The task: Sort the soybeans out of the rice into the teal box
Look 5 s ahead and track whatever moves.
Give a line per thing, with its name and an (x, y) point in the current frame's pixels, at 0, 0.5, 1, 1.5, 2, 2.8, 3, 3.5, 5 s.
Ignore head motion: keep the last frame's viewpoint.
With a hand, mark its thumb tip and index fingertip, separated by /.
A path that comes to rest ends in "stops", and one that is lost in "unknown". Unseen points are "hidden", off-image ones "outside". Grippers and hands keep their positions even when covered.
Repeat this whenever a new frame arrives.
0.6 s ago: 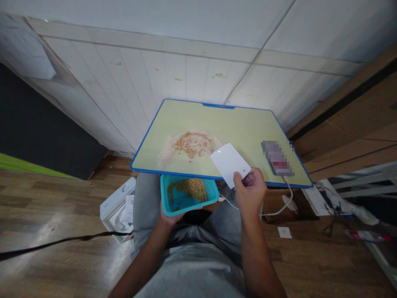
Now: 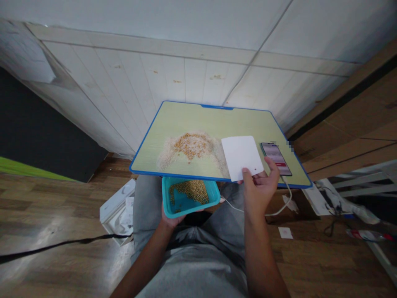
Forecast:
flat white rectangular scraper: (242, 157) (234, 166) (218, 170) (228, 164) (230, 158) (230, 157) (228, 159) (225, 161) (212, 166)
right hand: (244, 167)/(264, 158) (239, 170)/(247, 157) (225, 170)/(227, 159) (232, 165)/(236, 156) (235, 159)/(238, 150) (235, 156)/(236, 147) (233, 158)/(233, 148) (230, 160)/(230, 151) (218, 164)/(216, 154)

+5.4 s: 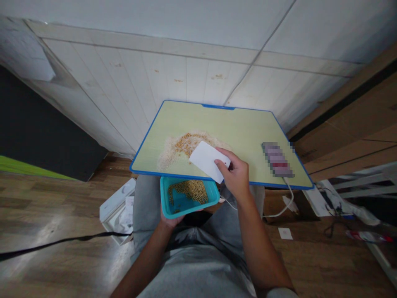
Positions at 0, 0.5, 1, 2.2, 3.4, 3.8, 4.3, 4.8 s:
flat white rectangular scraper: (210, 161) (204, 165) (210, 164) (217, 164) (229, 160) (230, 161) stops
right hand: (216, 161)/(214, 150) (210, 164)/(206, 153) (217, 162)/(216, 152) (224, 164)/(224, 155) (235, 160)/(237, 154) (236, 160)/(239, 153) (236, 161)/(239, 153) (239, 157)/(241, 150)

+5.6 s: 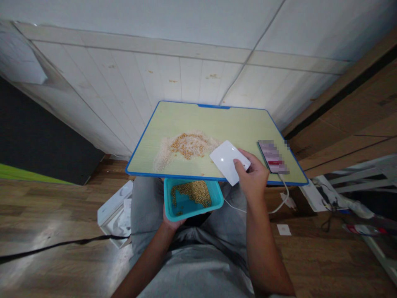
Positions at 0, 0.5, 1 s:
flat white rectangular scraper: (230, 161) (218, 165) (208, 167)
right hand: (235, 160)/(237, 151) (224, 164)/(223, 155) (214, 166)/(211, 156)

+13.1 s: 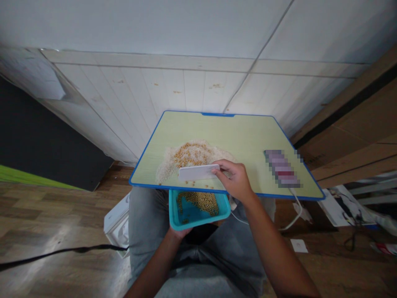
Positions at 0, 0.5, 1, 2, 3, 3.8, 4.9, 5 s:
teal plastic box: (198, 208) (199, 208) (199, 208) (178, 204) (191, 207) stops
flat white rectangular scraper: (198, 172) (197, 174) (199, 181) (175, 178) (202, 168) (201, 173) (194, 177) (193, 176)
left hand: (177, 194)/(193, 186) (179, 194)/(194, 188) (179, 194)/(195, 191) (161, 194)/(176, 191) (171, 195)/(187, 190) (173, 194)/(188, 189) stops
right hand: (212, 169)/(209, 170) (211, 172)/(208, 173) (213, 178)/(209, 180) (189, 177)/(182, 176) (216, 171)/(211, 170) (215, 173)/(212, 173) (209, 177)/(203, 175) (208, 176)/(202, 175)

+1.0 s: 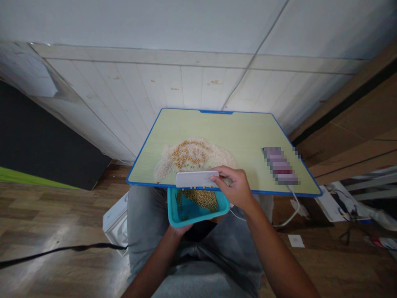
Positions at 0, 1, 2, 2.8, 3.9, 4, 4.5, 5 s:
teal plastic box: (197, 206) (177, 203) (190, 205) stops
flat white rectangular scraper: (197, 179) (172, 176) (200, 165) (198, 171) (192, 175) (191, 174) (187, 177) (187, 179)
left hand: (178, 193)/(193, 189) (159, 193)/(174, 189) (169, 193)/(185, 188) (171, 192)/(187, 187) (173, 193)/(186, 187) (173, 193)/(186, 188) (171, 193)/(185, 189) (170, 193)/(186, 188)
right hand: (211, 176)/(207, 178) (186, 175)/(180, 174) (214, 169)/(209, 168) (213, 171)/(209, 170) (207, 175)/(201, 173) (206, 174)/(200, 173) (202, 176)/(196, 175) (202, 178)/(196, 177)

